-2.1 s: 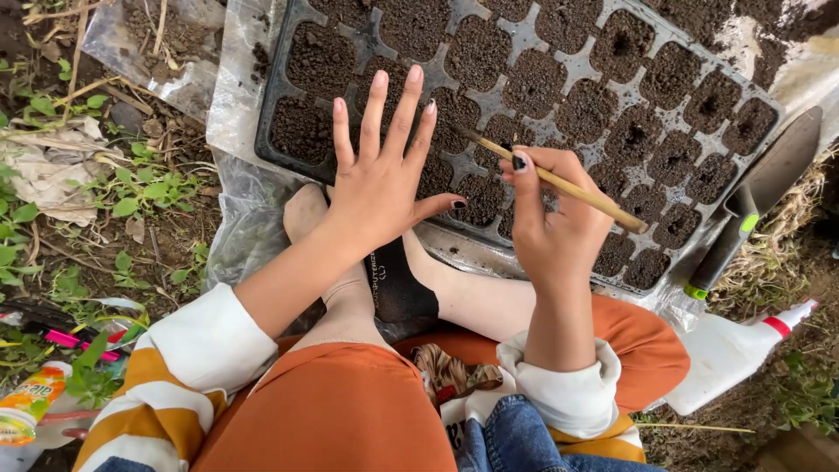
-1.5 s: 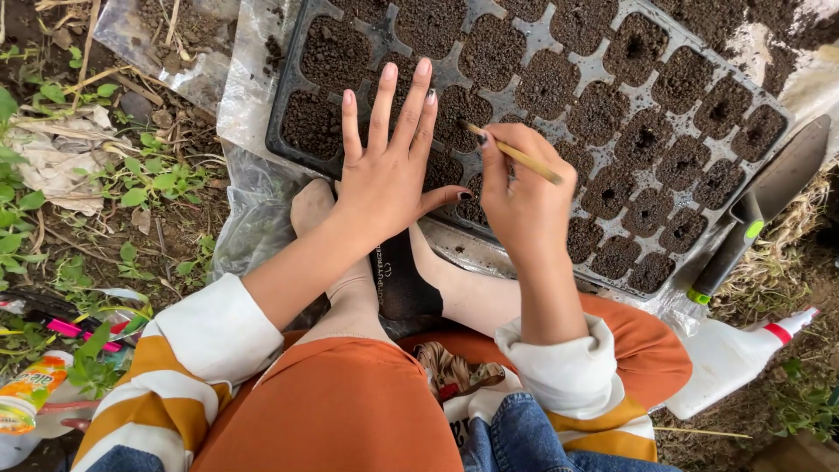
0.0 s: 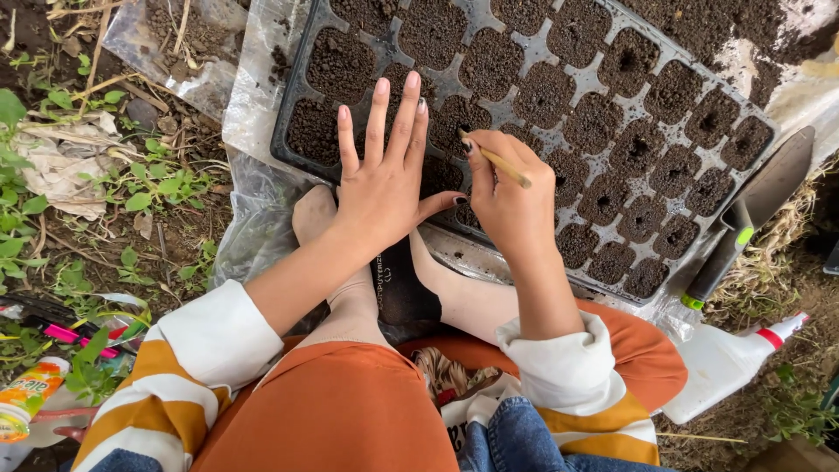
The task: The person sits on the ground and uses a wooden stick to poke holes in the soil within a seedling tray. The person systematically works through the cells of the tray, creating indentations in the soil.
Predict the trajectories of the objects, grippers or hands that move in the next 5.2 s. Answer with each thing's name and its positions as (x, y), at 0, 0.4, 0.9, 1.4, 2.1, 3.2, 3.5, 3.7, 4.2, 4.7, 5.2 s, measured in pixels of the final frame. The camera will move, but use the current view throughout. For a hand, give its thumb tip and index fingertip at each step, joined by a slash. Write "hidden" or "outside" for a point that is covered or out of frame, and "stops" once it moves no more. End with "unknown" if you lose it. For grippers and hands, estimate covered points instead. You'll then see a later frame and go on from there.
wooden stick: (494, 159) (514, 154) (509, 166) (547, 176) (463, 140) (431, 122) (434, 120) (443, 111) (446, 123) (445, 119) (440, 117)
left hand: (463, 194)/(422, 101) (462, 197)/(423, 104) (460, 198)/(421, 106) (443, 186)/(391, 95) (432, 178)/(369, 87) stops
right hand: (478, 146)/(468, 139) (486, 140)/(491, 142) (477, 147)/(497, 168) (520, 154)/(508, 142) (443, 128)/(434, 121) (409, 114)/(400, 102) (412, 114)/(400, 104) (421, 105)/(412, 99) (409, 95)/(452, 142) (402, 104)/(461, 133) (408, 107)/(461, 136)

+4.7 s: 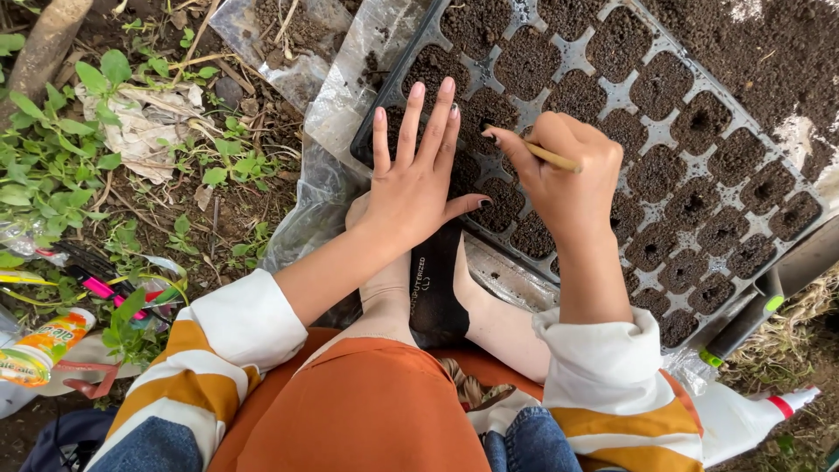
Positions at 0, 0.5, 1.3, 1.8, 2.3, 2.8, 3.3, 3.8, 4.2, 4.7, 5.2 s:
wooden stick: (534, 149) (533, 148) (605, 154) (530, 128) (481, 108) (460, 111) (469, 93) (464, 104) (464, 99) (476, 102) (486, 99)
left hand: (492, 196)/(455, 106) (491, 197)/(454, 104) (480, 183)/(431, 87) (461, 164)/(408, 72) (459, 157)/(398, 67) (458, 158)/(398, 68) (458, 162)/(400, 68) (454, 163)/(400, 70) (451, 167)/(384, 66) (431, 196)/(370, 99) (424, 206)/(367, 109)
right hand: (495, 128)/(546, 166) (504, 133)/(550, 169) (586, 133)/(579, 139) (522, 117)/(508, 112) (469, 101)/(463, 100) (452, 107)/(443, 101) (458, 91)/(449, 84) (438, 79)/(474, 126) (467, 111)/(445, 88) (461, 101)/(472, 98) (468, 93)/(481, 95)

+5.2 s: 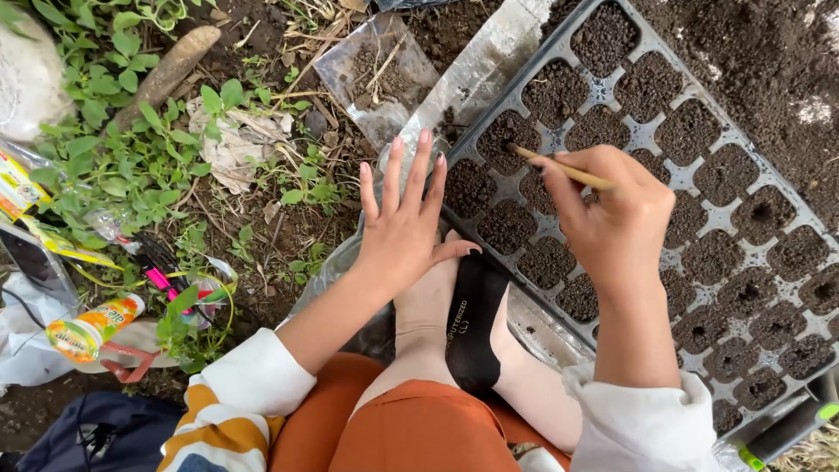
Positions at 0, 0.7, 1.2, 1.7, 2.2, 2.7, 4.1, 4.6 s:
wooden stick: (562, 169) (542, 241) (533, 233) (481, 225) (499, 221) (498, 221) (544, 231) (591, 299)
left hand: (478, 253)/(441, 158) (475, 260)/(434, 170) (454, 235)/(424, 172) (455, 239)/(430, 168) (463, 247)/(439, 169) (464, 246)/(438, 168) (472, 253)/(451, 174) (500, 288)/(490, 204)
right hand: (546, 161)/(558, 165) (538, 232)/(527, 236) (532, 222)/(518, 233) (473, 214)/(466, 216) (492, 213)/(485, 213) (486, 198)/(505, 246) (536, 223)/(535, 220) (600, 306)/(590, 293)

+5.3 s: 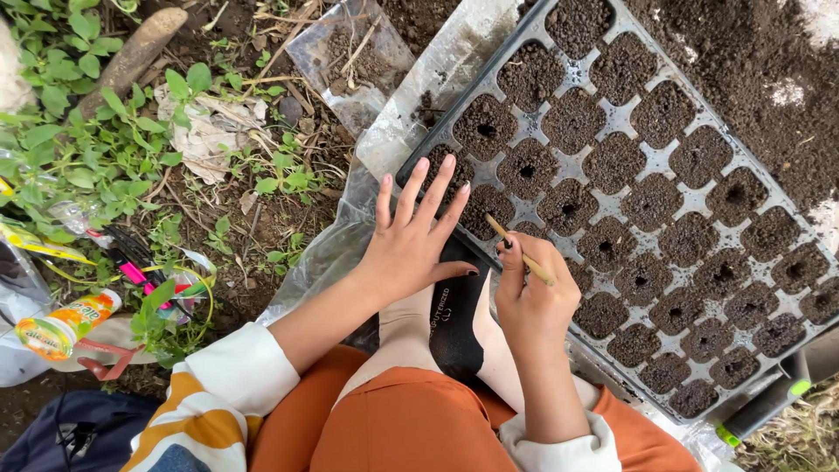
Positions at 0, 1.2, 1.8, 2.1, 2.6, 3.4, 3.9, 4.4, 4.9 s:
wooden stick: (519, 250) (520, 259) (522, 265) (571, 311) (649, 345) outside outside (828, 268) (778, 224)
left hand: (481, 275)/(470, 189) (484, 270)/(472, 187) (484, 270)/(470, 186) (484, 272)/(468, 188) (513, 280)/(500, 189) (511, 279)/(493, 183) (510, 271)/(492, 175) stops
right hand: (515, 240)/(508, 239) (516, 256)/(509, 253) (514, 249)/(520, 264) (580, 313)/(569, 307) (673, 355)/(650, 341) outside outside outside/(830, 262) (777, 238)/(775, 208)

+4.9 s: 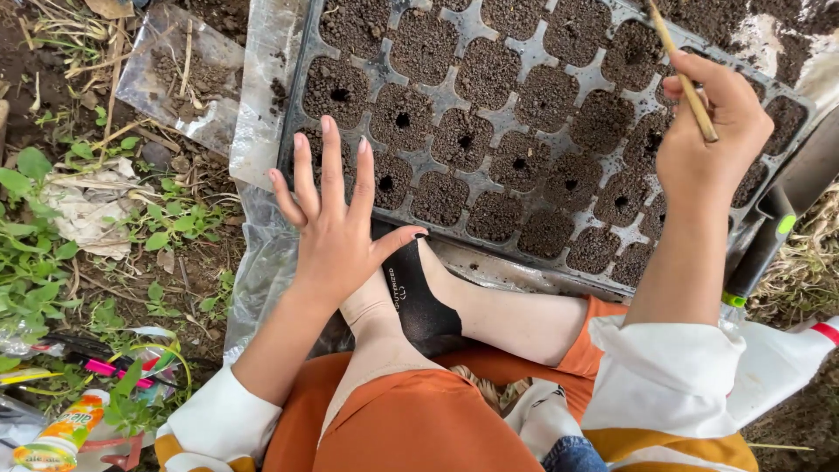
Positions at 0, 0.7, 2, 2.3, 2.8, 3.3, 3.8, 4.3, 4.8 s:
wooden stick: (682, 72) (573, 143) (683, 148) (665, 195) (631, 210) (537, 254) (518, 257) (460, 252) (482, 238)
left hand: (425, 233)/(366, 144) (423, 228)/(365, 144) (424, 223)/(369, 144) (455, 245)/(431, 166) (441, 235)/(415, 167) (442, 251)/(422, 174) (443, 257)/(423, 180) (439, 252)/(420, 177) (440, 251)/(417, 173)
right hand: (687, 87)/(671, 56) (665, 164)/(662, 145) (646, 133)/(646, 124) (662, 190)/(671, 189) (623, 208)/(631, 207) (519, 245)/(512, 242) (503, 245)/(493, 242) (456, 237)/(445, 231) (469, 226)/(460, 223)

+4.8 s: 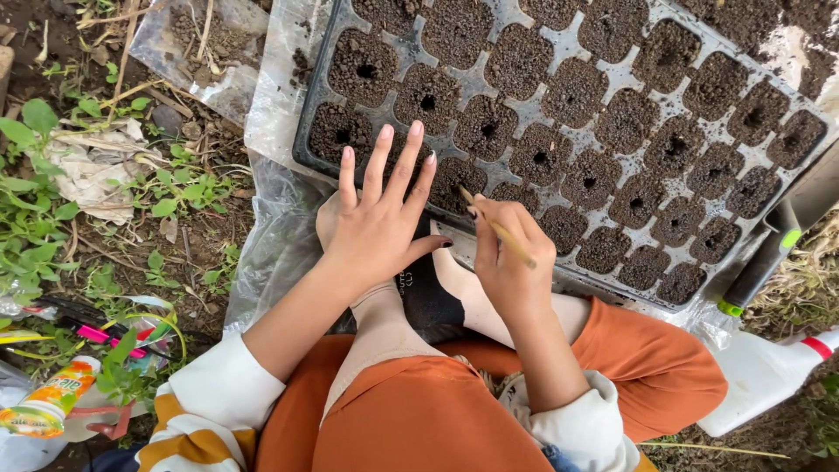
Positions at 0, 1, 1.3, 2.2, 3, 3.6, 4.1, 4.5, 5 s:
wooden stick: (497, 227) (491, 244) (508, 241) (590, 289) (552, 251) (541, 265) (530, 260) (528, 267) (546, 259)
left hand: (450, 238)/(435, 157) (453, 235)/(441, 154) (454, 234)/(445, 157) (452, 242)/(448, 158) stops
right hand: (485, 214)/(476, 211) (478, 215)/(500, 256) (495, 229)/(493, 229) (590, 279)/(570, 283) (543, 238)/(534, 234) (529, 250)/(527, 248) (520, 248)/(518, 248) (514, 254)/(514, 245) (532, 245)/(525, 239)

